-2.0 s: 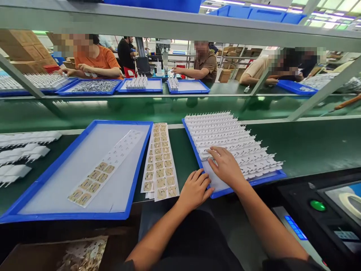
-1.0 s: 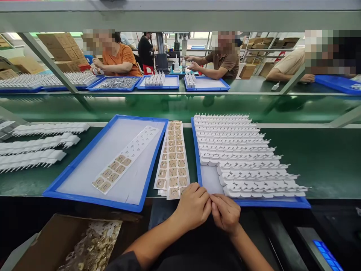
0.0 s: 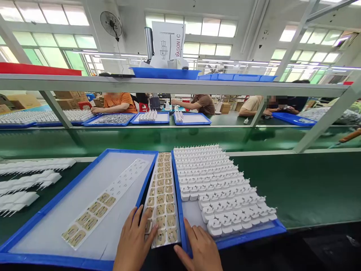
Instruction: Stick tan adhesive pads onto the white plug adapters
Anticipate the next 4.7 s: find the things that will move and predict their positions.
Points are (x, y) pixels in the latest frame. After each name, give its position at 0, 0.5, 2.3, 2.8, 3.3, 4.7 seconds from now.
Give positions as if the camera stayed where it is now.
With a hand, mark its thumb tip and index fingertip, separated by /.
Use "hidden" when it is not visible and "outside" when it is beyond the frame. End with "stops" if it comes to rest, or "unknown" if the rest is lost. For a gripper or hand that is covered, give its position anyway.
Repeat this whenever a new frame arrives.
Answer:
partly used sheet of tan pads: (107, 202) (107, 202) (116, 196) (109, 200) (126, 213) (151, 182)
stack of full tan pad sheets: (163, 196) (158, 196) (152, 198) stops
blue tray of white plug adapters: (217, 192) (210, 187) stops
left hand: (153, 225)/(149, 209) (148, 230)/(147, 209) (111, 202)/(107, 192) (105, 200)/(94, 198) (119, 211)/(125, 205) (134, 202)/(132, 199)
right hand: (182, 243)/(186, 219) (179, 239)/(182, 218) (164, 235)/(160, 224) (165, 238)/(162, 227) (160, 228)/(155, 222) (166, 210)/(165, 207)

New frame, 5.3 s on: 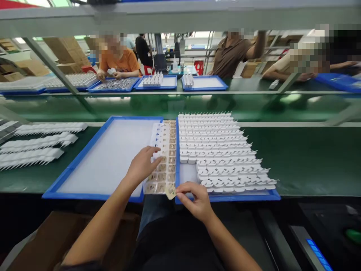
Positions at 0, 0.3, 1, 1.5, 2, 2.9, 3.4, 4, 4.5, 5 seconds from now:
white plug adapter: hidden (183, 156) (161, 176) (164, 184) (162, 187) (165, 188) (166, 189) (166, 189) (167, 189) (165, 184)
tan adhesive pad: (171, 193) (169, 194) (168, 196) (168, 206) (167, 200) (172, 191) (171, 189) (170, 189) (170, 188) (167, 185)
left hand: (159, 157)/(158, 151) (181, 160)/(183, 150) (160, 178)/(158, 165) (161, 192)/(160, 175) (166, 198)/(161, 182) (166, 197)/(163, 181) (168, 199)/(165, 182) (169, 199)/(166, 182) (170, 198)/(167, 182) (167, 195)/(159, 183)
right hand: (178, 196)/(175, 194) (176, 197)/(171, 191) (176, 196)/(170, 194) (174, 200)/(169, 199) (171, 197)/(170, 195) (175, 186)/(176, 183) (174, 183)/(175, 180) (173, 183)/(175, 180) (171, 184)/(173, 178) (168, 192)/(169, 179)

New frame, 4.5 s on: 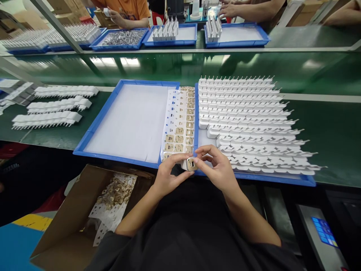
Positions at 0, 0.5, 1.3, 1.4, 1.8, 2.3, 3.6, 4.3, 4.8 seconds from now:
white plug adapter: (188, 163) (188, 159) (191, 162) (191, 162) (187, 162) (186, 162) (127, 141) (113, 93) (122, 77)
tan adhesive pad: (191, 163) (188, 160) (190, 167) (190, 167) (188, 164) (188, 163) (205, 157) stops
left hand: (191, 173)/(189, 157) (188, 169)/(181, 157) (193, 170)/(189, 163) (192, 170)/(189, 164) (191, 172)/(183, 161) (189, 172)/(184, 161) (134, 142)/(129, 133) (119, 96)/(113, 90) (125, 77)/(118, 74)
right hand: (195, 159)/(195, 153) (192, 167)/(192, 154) (194, 160)/(192, 158) (195, 161)/(192, 159) (195, 164)/(190, 154) (196, 163)/(193, 158) (205, 156)/(201, 151) (187, 164)/(179, 160) unknown

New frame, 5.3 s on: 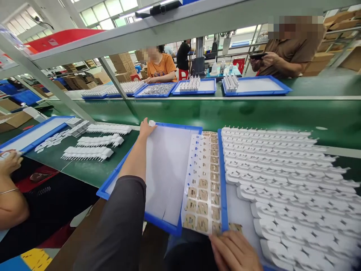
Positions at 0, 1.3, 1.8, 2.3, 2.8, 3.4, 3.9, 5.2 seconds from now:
partly used sheet of tan pads: (199, 179) (195, 191) (199, 196) (198, 194) (198, 189) (203, 187) stops
white plug adapter: hidden hidden hidden hidden hidden (239, 191) (238, 192) (196, 213)
tan adhesive pad: hidden (189, 213) (196, 214) (197, 212) (211, 226) (217, 226) (248, 256) (219, 239)
left hand: (156, 125)/(146, 117) (185, 213)/(181, 206) (190, 220)/(185, 208) (189, 219)/(184, 207) (191, 207)/(195, 216) (208, 224)/(211, 224) (248, 205)/(250, 187) (198, 223)/(193, 197)
right hand: (220, 242)/(210, 236) (193, 226)/(190, 213) (196, 220)/(194, 216) (198, 217)/(197, 214) (221, 236)/(218, 229) (226, 238)/(221, 228) (252, 270)/(253, 269) (230, 246)/(225, 239)

